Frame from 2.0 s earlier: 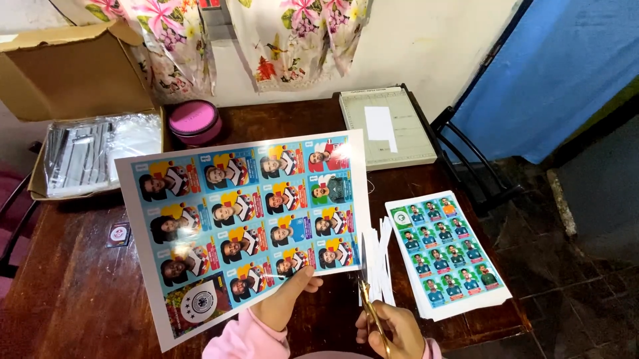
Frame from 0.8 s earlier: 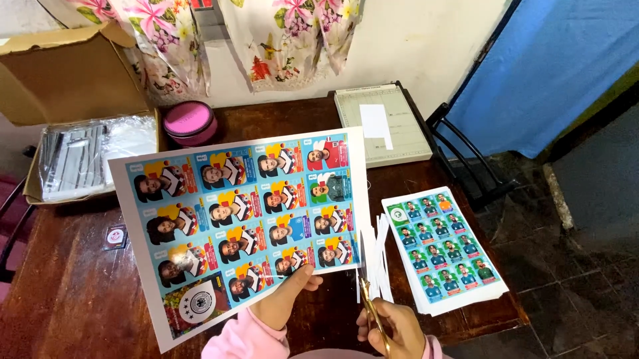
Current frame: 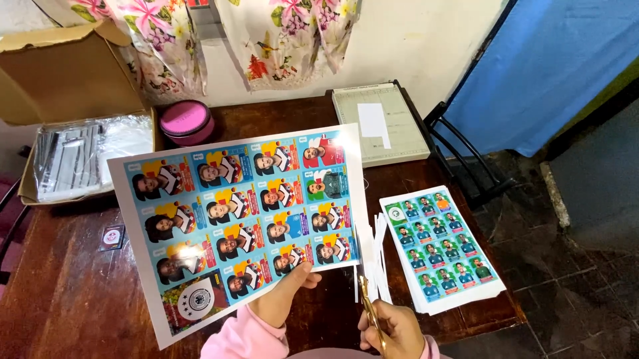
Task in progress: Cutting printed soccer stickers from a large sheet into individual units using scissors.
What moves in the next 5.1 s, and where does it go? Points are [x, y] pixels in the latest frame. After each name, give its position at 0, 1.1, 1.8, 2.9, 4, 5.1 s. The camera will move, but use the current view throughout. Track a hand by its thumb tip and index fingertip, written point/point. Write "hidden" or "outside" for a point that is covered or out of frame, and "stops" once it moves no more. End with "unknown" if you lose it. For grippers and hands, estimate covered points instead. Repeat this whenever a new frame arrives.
blue soccer sticker sheet: [245, 226] [252, 222] [275, 231] [283, 237] [283, 241] [304, 248]
gold-handled scissors: [363, 290] [361, 287] [368, 278] [377, 271] [379, 268] [389, 262]
left hand: [305, 266]/[304, 259] [304, 267]/[304, 260] [316, 282]/[316, 274] [321, 287]/[317, 282] [325, 287]/[319, 282] [331, 301]/[332, 295]
right hand: [365, 328]/[365, 328] [359, 324]/[363, 327] [364, 310]/[361, 312] [371, 295]/[363, 288] [367, 288]/[370, 295] [374, 274]/[376, 283]

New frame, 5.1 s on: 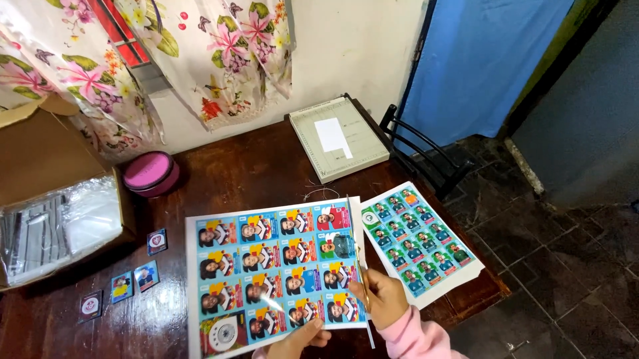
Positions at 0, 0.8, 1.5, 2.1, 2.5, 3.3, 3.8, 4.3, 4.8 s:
blue soccer sticker sheet: [280, 274] [260, 273] [214, 230] [224, 225] [227, 228] [228, 227] [228, 226] [225, 227] [223, 230]
gold-handled scissors: [361, 267] [330, 240] [350, 299] stops
left hand: [318, 320]/[319, 313] [224, 326]/[232, 314] [193, 301]/[180, 272] [204, 296]/[194, 266] [205, 298]/[196, 269] stops
right hand: [350, 283]/[355, 291] [320, 276]/[319, 264] [360, 334]/[360, 328] [362, 339]/[360, 334] [364, 339]/[361, 335] [366, 339]/[362, 333] [370, 342]/[368, 340] [363, 338]/[372, 339] [357, 344]/[369, 340]

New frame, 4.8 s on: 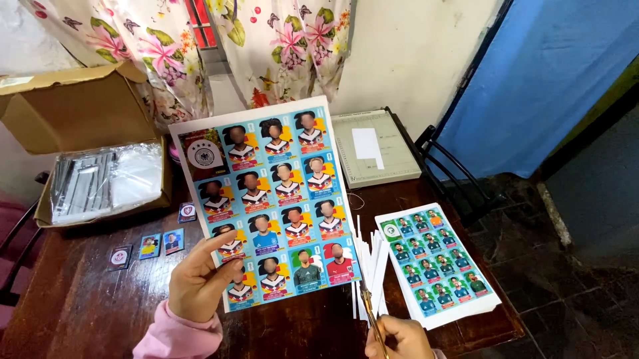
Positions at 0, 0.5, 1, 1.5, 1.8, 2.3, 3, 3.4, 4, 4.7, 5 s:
blue soccer sticker sheet: [268, 203] [269, 213] [270, 218] [288, 230] [290, 232] [289, 229] [285, 230] [284, 230] [290, 244] [297, 253] [297, 251]
gold-handled scissors: [365, 299] [363, 295] [364, 300] [368, 291] [371, 293] [370, 295] [371, 299] [369, 298] [370, 287] stops
left hand: [240, 265]/[236, 235] [233, 271]/[232, 241] [232, 273]/[232, 243] [248, 287]/[250, 257] [248, 288]/[250, 258] [248, 288]/[248, 259] [248, 289]/[248, 260] [247, 289]/[246, 259] [248, 298]/[250, 269] [254, 305]/[258, 277] [254, 305]/[258, 277]
right hand: [365, 344]/[377, 344] [384, 339]/[374, 341] [403, 328]/[384, 349] [378, 330]/[359, 304] [374, 330]/[359, 315] [365, 331]/[365, 327] [362, 333]/[369, 335] [361, 332]/[370, 334] [368, 321]/[360, 308] [364, 316]/[362, 305] [361, 314]/[361, 303]

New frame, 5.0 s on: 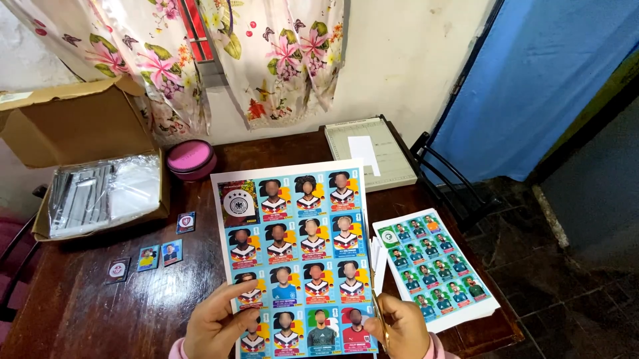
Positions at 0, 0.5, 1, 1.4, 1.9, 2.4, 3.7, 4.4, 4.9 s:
blue soccer sticker sheet: [296, 259] [296, 259] [301, 269] [299, 268] [307, 274] [307, 273] [314, 282] [297, 280] [279, 289]
gold-handled scissors: [374, 293] [374, 293] [379, 280] [376, 278] [382, 270] [381, 268] [382, 266] [373, 207] [363, 214]
left hand: [254, 315]/[257, 286] [254, 314]/[257, 286] [256, 317]/[259, 289] [254, 317]/[258, 289] [259, 321]/[264, 294] [258, 320]/[264, 293] [269, 327]/[273, 300] [247, 296]/[261, 280] [212, 278]/[222, 268]
right hand: [362, 321]/[362, 310] [359, 319]/[360, 309] [370, 314]/[368, 303] [375, 314]/[364, 299] [374, 297]/[367, 287] [369, 298]/[370, 293] [370, 289]/[378, 297] [366, 238]/[375, 227] [358, 258]/[364, 253]

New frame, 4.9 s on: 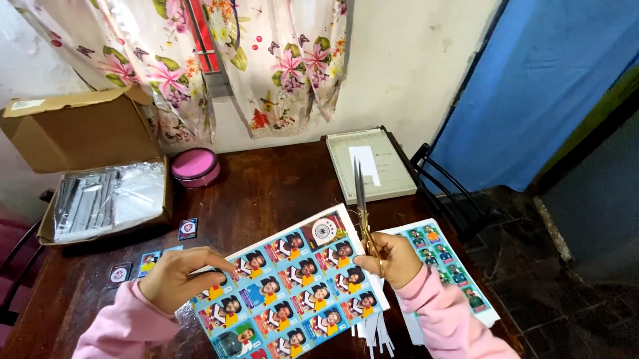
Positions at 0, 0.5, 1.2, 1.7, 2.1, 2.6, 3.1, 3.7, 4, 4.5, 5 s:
blue soccer sticker sheet: [283, 291] [291, 249] [283, 238] [284, 237] [284, 237] [284, 237] [284, 235] [283, 238] [284, 238] [283, 240] [284, 248]
gold-handled scissors: [363, 219] [405, 218] [387, 311] [386, 312] [388, 311] [389, 310] [389, 310] [389, 314] [389, 313] [388, 312] [383, 318]
left hand: [218, 279]/[228, 270] [252, 304]/[247, 274] [245, 291]/[239, 260] [246, 291]/[240, 260] [245, 292]/[239, 261] [245, 292]/[239, 261] [245, 291]/[239, 261] [245, 293]/[237, 261] [244, 293]/[237, 261] [244, 293]/[238, 263] [237, 301]/[234, 270]
right hand: [358, 262]/[364, 257] [389, 254]/[387, 249] [396, 356]/[386, 354] [398, 358]/[387, 355] outside/[388, 354] outside/[389, 352] outside/[388, 352] outside outside outside outside/[385, 356]

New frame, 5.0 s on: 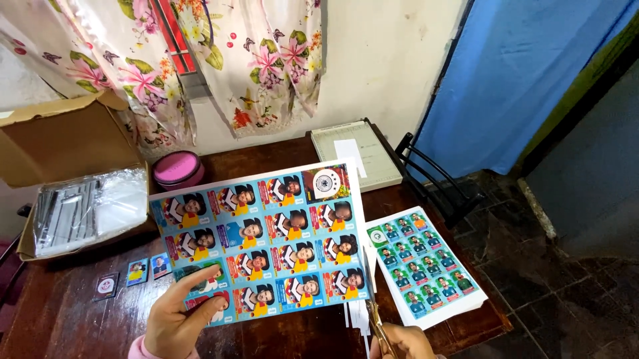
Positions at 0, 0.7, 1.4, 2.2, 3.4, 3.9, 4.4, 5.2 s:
blue soccer sticker sheet: [266, 245] [274, 258] [275, 260] [272, 260] [287, 279] stops
gold-handled scissors: [372, 307] [370, 309] [376, 301] [375, 303] [384, 292] stops
left hand: [219, 303]/[214, 271] [218, 316]/[218, 284] [222, 318]/[221, 287] [223, 319]/[221, 288] [229, 329]/[230, 299] [231, 328]/[232, 298] [230, 328]/[230, 297] [232, 330]/[233, 302]
right hand: [378, 351]/[376, 345] [380, 341]/[360, 330] [379, 335]/[362, 322] [370, 339]/[372, 338] [380, 325]/[364, 301] [381, 323]/[370, 307] [377, 324]/[381, 321] [374, 322]/[377, 319]

